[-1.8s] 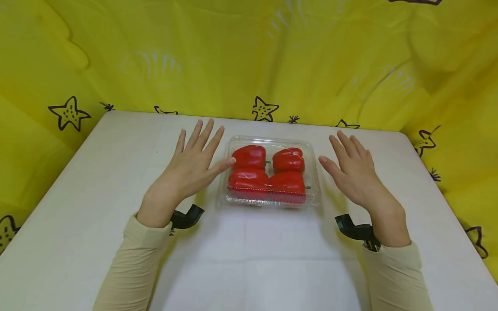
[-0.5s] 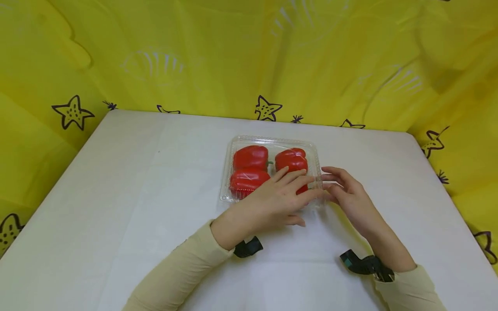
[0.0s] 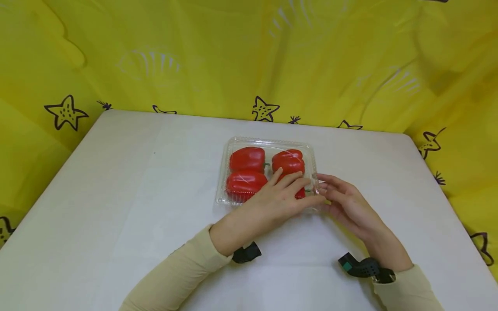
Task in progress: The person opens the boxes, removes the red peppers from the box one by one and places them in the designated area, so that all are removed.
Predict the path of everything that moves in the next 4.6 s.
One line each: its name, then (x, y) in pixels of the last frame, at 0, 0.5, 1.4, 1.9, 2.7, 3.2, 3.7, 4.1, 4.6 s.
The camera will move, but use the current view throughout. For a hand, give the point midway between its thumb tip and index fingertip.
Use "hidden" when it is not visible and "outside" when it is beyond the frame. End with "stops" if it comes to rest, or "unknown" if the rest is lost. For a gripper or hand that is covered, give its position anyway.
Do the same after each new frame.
left hand: (318, 205) (316, 205) (321, 203) (322, 202) (324, 200) (316, 190) (268, 191) (254, 194) (256, 191)
right hand: (321, 183) (322, 190) (324, 193) (324, 194) (320, 190) stops

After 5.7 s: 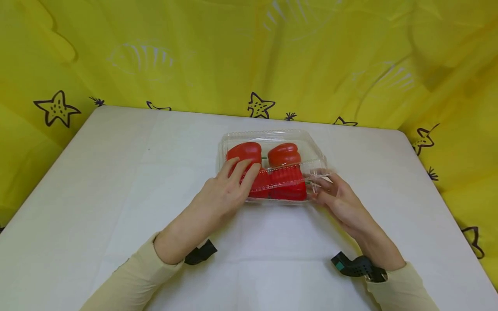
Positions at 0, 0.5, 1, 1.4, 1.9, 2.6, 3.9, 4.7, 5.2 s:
left hand: (252, 181) (253, 182) (250, 180) (249, 176) (243, 157) (226, 135) (230, 146) stops

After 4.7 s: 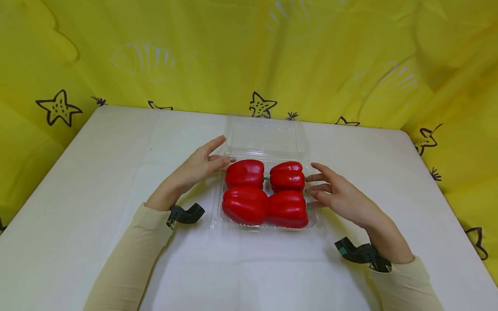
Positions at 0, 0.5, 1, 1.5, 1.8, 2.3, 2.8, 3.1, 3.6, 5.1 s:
left hand: (231, 149) (231, 148) (230, 146) (224, 146) (225, 153) (238, 167) (247, 187) (247, 190) (250, 190) (251, 180)
right hand: (313, 178) (313, 176) (313, 175) (313, 175) (315, 174) (313, 160) (297, 170) (292, 171) (287, 173) (288, 169)

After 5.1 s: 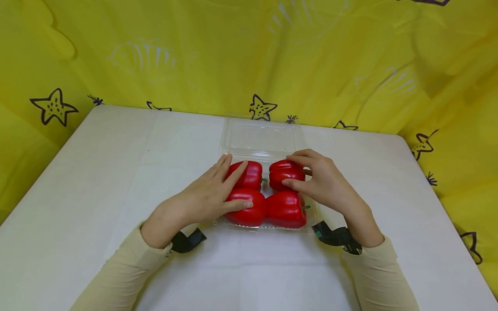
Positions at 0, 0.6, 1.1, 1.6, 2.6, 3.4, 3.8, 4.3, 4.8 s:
red bell pepper: (287, 175) (287, 176) (289, 174) (288, 175) (292, 174) (296, 171) (304, 168) (318, 162) (334, 156)
right hand: (288, 172) (288, 174) (291, 171) (287, 174) (288, 176) (290, 177) (300, 170) (316, 162) (333, 156)

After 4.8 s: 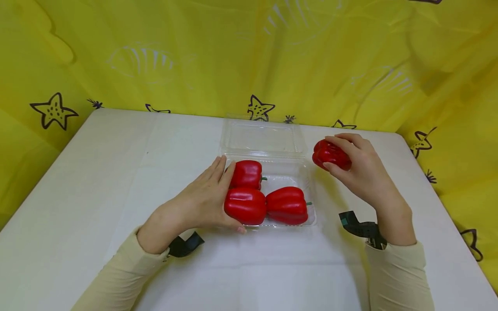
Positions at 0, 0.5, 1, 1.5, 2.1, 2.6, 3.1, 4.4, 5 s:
right hand: (330, 155) (335, 154) (333, 153) (334, 154) (333, 155) (333, 150) (316, 159) (284, 209) (287, 202)

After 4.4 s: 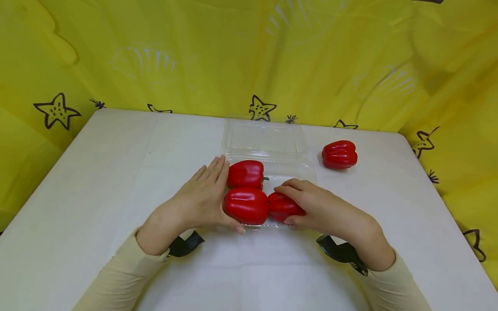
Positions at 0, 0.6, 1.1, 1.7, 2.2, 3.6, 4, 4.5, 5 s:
red bell pepper: (289, 206) (292, 201) (299, 192) (325, 174) (343, 162) (374, 152) (375, 155) (376, 156) (372, 158)
right hand: (286, 208) (288, 202) (297, 192) (325, 173) (343, 160) (379, 151) (380, 154) (381, 155) (375, 155)

